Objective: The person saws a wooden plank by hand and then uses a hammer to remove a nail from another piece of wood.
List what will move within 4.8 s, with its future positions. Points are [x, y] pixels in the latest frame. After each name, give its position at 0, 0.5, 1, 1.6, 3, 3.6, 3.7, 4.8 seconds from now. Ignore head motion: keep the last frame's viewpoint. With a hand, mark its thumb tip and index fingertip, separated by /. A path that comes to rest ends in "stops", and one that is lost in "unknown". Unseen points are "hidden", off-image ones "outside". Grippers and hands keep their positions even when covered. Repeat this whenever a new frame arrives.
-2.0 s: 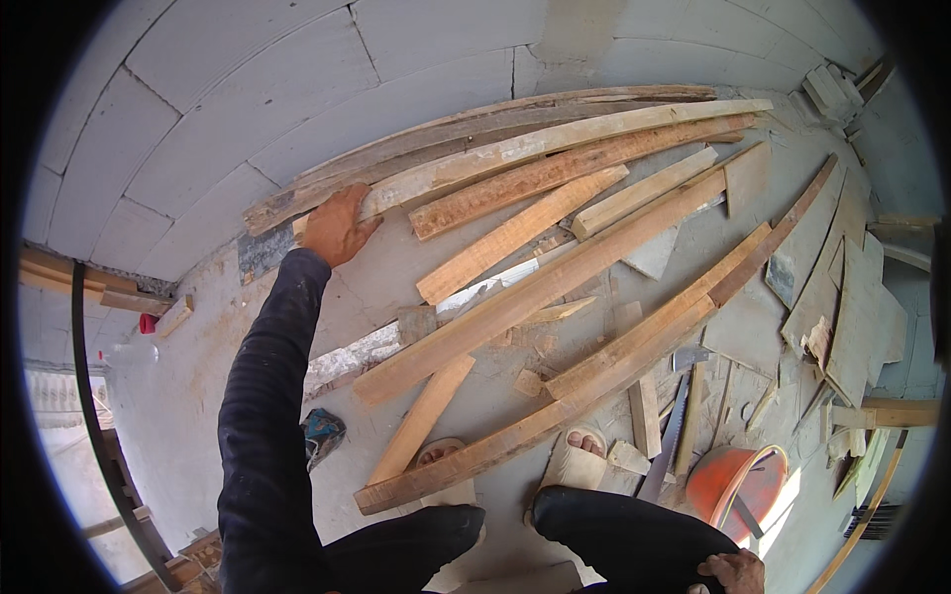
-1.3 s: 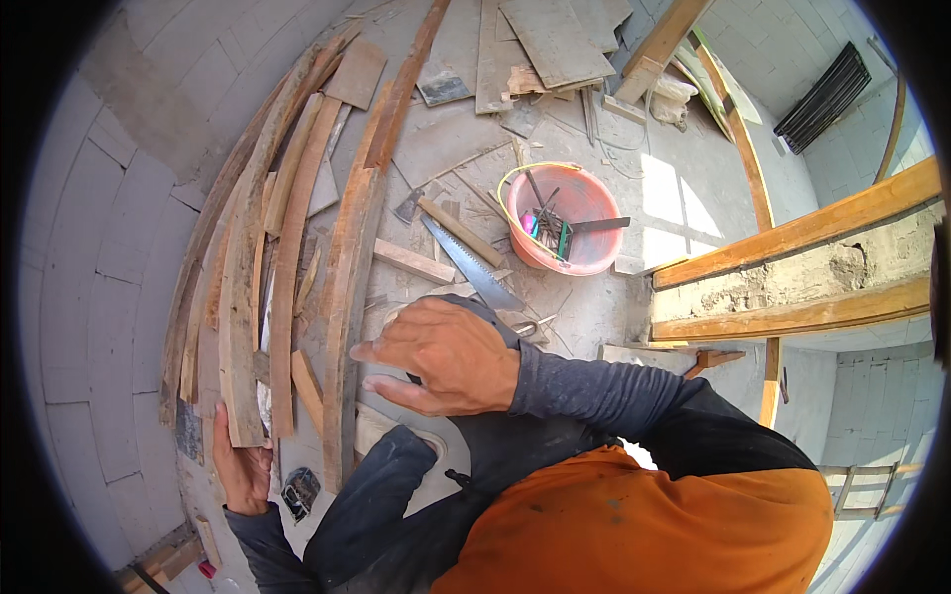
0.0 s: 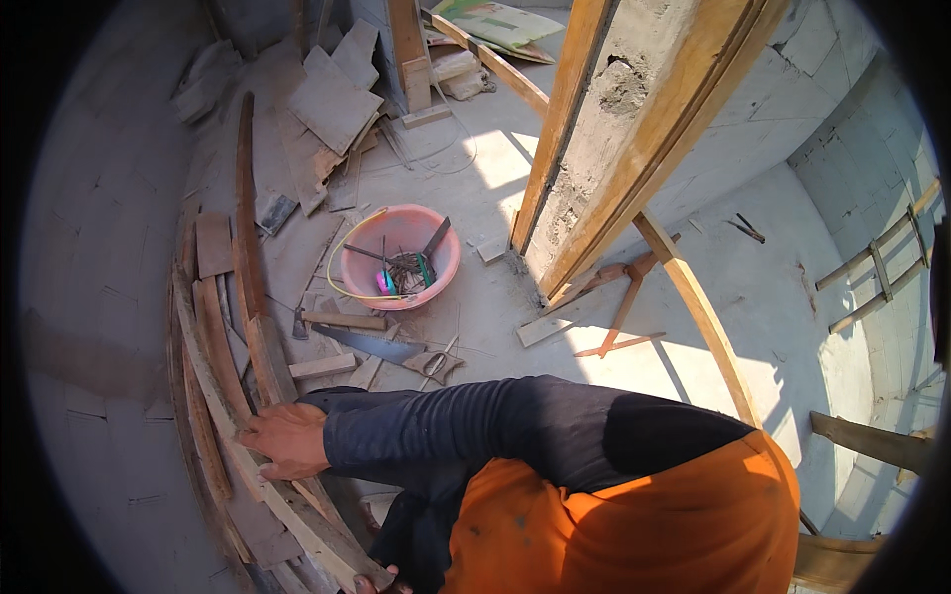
long pale wooden plank: [235, 443] [262, 450] [272, 423] [288, 424] [348, 329] stops
left hand: [360, 582]/[351, 565] [390, 580]/[352, 572] outside outside [253, 457]/[241, 452] [266, 394]/[252, 405] [269, 394]/[255, 405] [265, 411]/[254, 421]
right hand: [270, 478]/[248, 440] [236, 454]/[242, 418] [262, 459]/[261, 473] [271, 441]/[274, 457] [206, 361]/[205, 345] [214, 304]/[212, 294] [218, 294]/[211, 283] [213, 268]/[204, 261]

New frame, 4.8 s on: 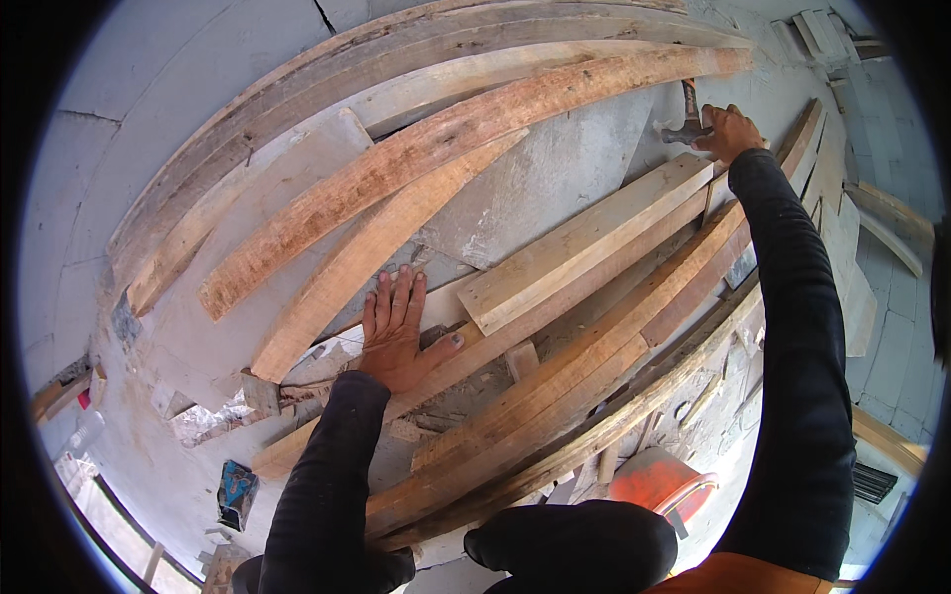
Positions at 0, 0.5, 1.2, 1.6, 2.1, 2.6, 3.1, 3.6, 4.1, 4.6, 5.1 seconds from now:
long pale wooden plank: [632, 408] [632, 408] [632, 408] [632, 408] [479, 456] [423, 539] outside outside outside outside outside
orange and black claw hammer: [689, 111] [682, 244] outside outside outside outside hidden hidden hidden hidden hidden
left hand: [458, 342]/[418, 276] [441, 331]/[413, 269] unknown

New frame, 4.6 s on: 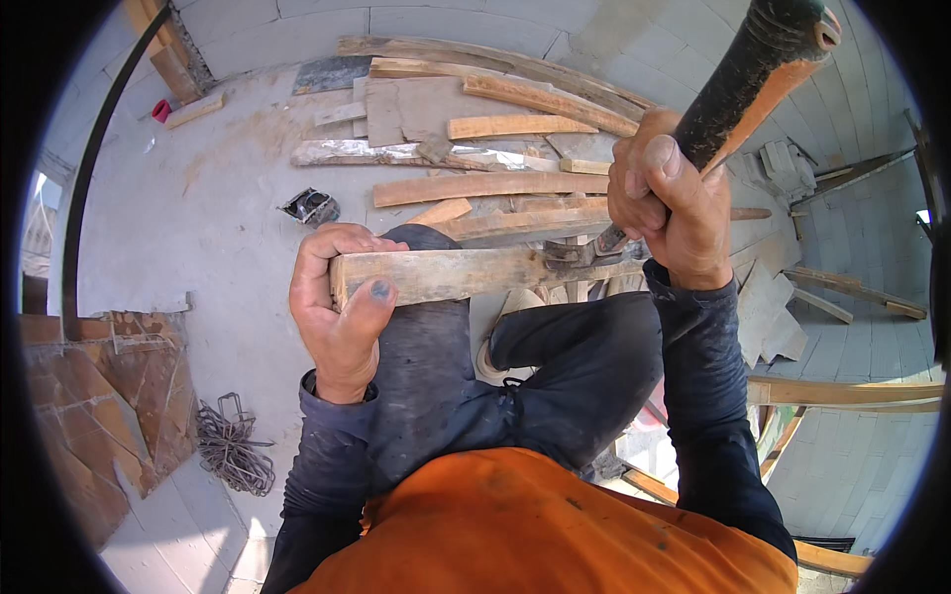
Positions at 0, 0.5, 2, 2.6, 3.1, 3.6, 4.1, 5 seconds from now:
long pale wooden plank: [505, 269] [493, 263] [506, 265] [501, 269] [500, 279] [500, 279] [500, 279] [546, 276]
orange and black claw hammer: [684, 156] [683, 179] [724, 220] [714, 241] [708, 237] [661, 150] [742, 225] [779, 291]
left hand: [385, 281]/[361, 245] [359, 274]/[346, 239] [353, 280]/[348, 250] [359, 284]/[360, 255] [529, 256]/[539, 219] [431, 85]/[419, 96] [305, 200]/[295, 198] [387, 329]/[338, 236]
right hand: [653, 140]/[642, 175] [717, 132]/[651, 162] [760, 183]/[705, 206] [781, 217]/[736, 235] [830, 220]/[791, 234] [760, 69]/[709, 105] [849, 208]/[790, 180] [895, 275]/[856, 242]

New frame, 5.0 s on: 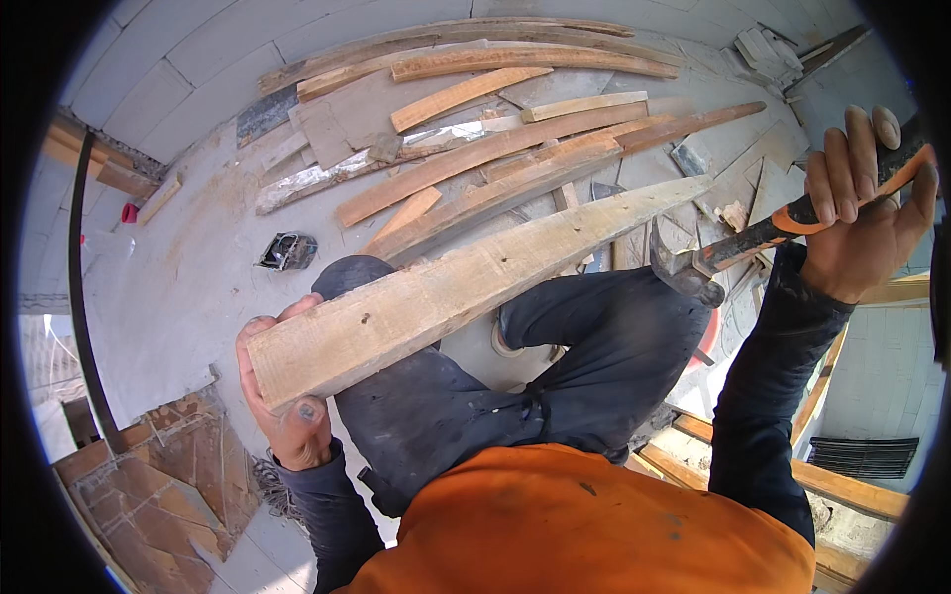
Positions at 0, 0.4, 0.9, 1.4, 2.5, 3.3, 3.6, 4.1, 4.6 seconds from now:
long pale wooden plank: [498, 267] [447, 300] [429, 292] [426, 296] [410, 302] [431, 314] [431, 314] [448, 308] [453, 299]
orange and black claw hammer: [788, 223] [521, 275] [146, 399] [262, 313] [510, 238] [638, 291] [710, 268] [613, 277] [606, 270]
left hand: [315, 398]/[266, 310] [335, 413]/[286, 318] [324, 406]/[282, 317] [293, 370]/[268, 323] [290, 391]/[246, 338] [264, 256]/[267, 254] [260, 248]/[246, 241] [225, 412]/[253, 339] [214, 393]/[250, 348]

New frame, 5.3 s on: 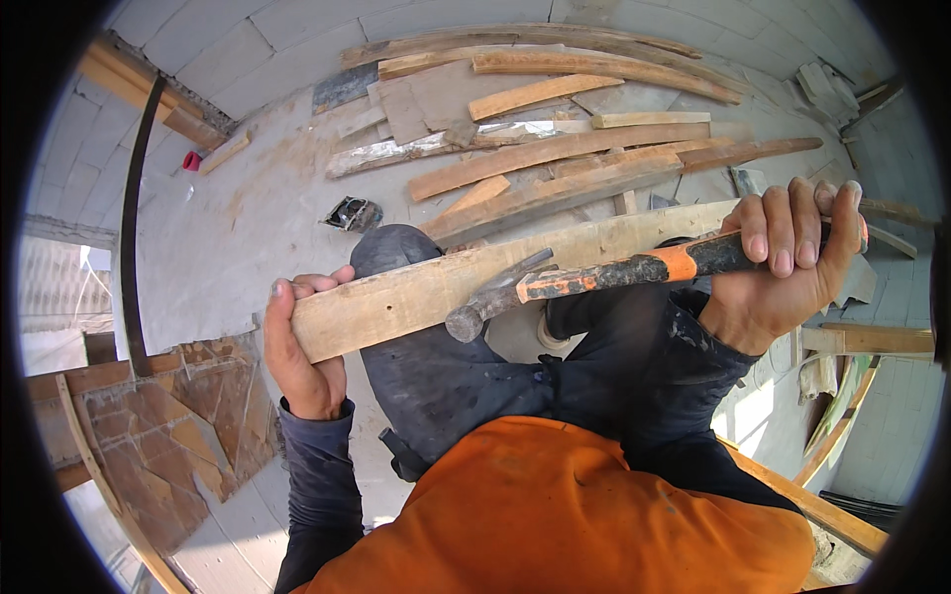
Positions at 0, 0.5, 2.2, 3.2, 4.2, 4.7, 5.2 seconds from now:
long pale wooden plank: [513, 267] [507, 268] [506, 298] [559, 250] [582, 257] [576, 260] [572, 269]
orange and black claw hammer: [654, 266] [660, 253] [523, 115] [731, 294] [702, 276] [721, 261] [722, 266]
left hand: [276, 285]/[306, 294] [288, 276]/[322, 284] [416, 243]/[437, 218] [298, 326]/[325, 242] [324, 309]/[321, 271] [335, 306]/[332, 276] [334, 323]/[327, 311]
right hand: [859, 200]/[836, 212] [853, 175]/[833, 206] unknown

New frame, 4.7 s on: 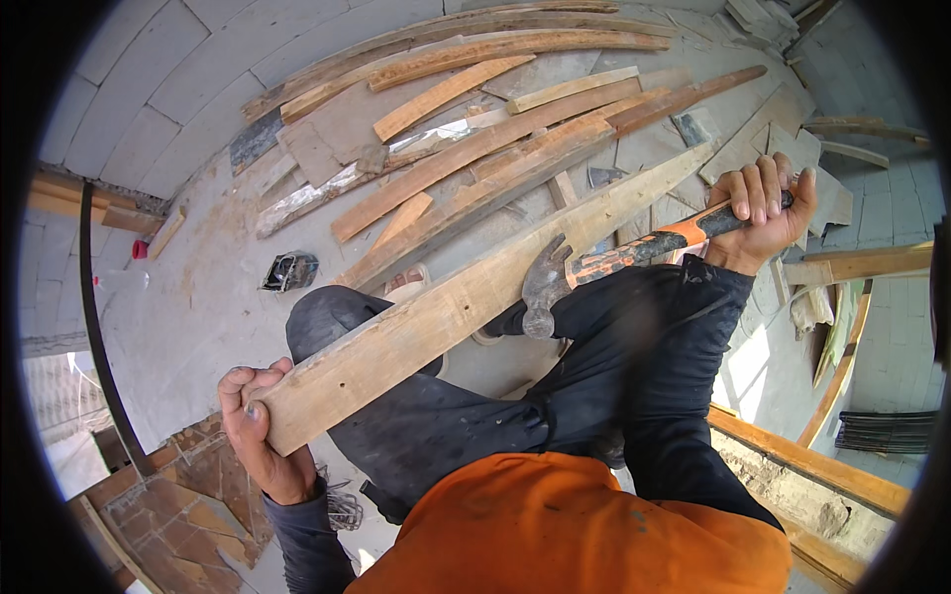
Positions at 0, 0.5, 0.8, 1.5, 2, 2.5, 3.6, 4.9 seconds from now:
long pale wooden plank: [490, 285] [489, 296] [479, 299] [476, 303] [459, 301] [440, 320] [440, 320] [547, 244]
orange and black claw hammer: [661, 244] [657, 260] [656, 268] [649, 266] [488, 442] [451, 96] [710, 355] [685, 206]
left hand: [254, 407]/[249, 374] [261, 420]/[255, 407] [261, 421]/[254, 408] [258, 396]/[257, 388] [249, 384]/[270, 377] [332, 301]/[356, 216] [270, 268]/[273, 269] [261, 387]/[259, 370]
right hand: [810, 173]/[787, 189] [815, 154]/[805, 185] [812, 173]/[796, 200] [843, 173]/[820, 207] unknown

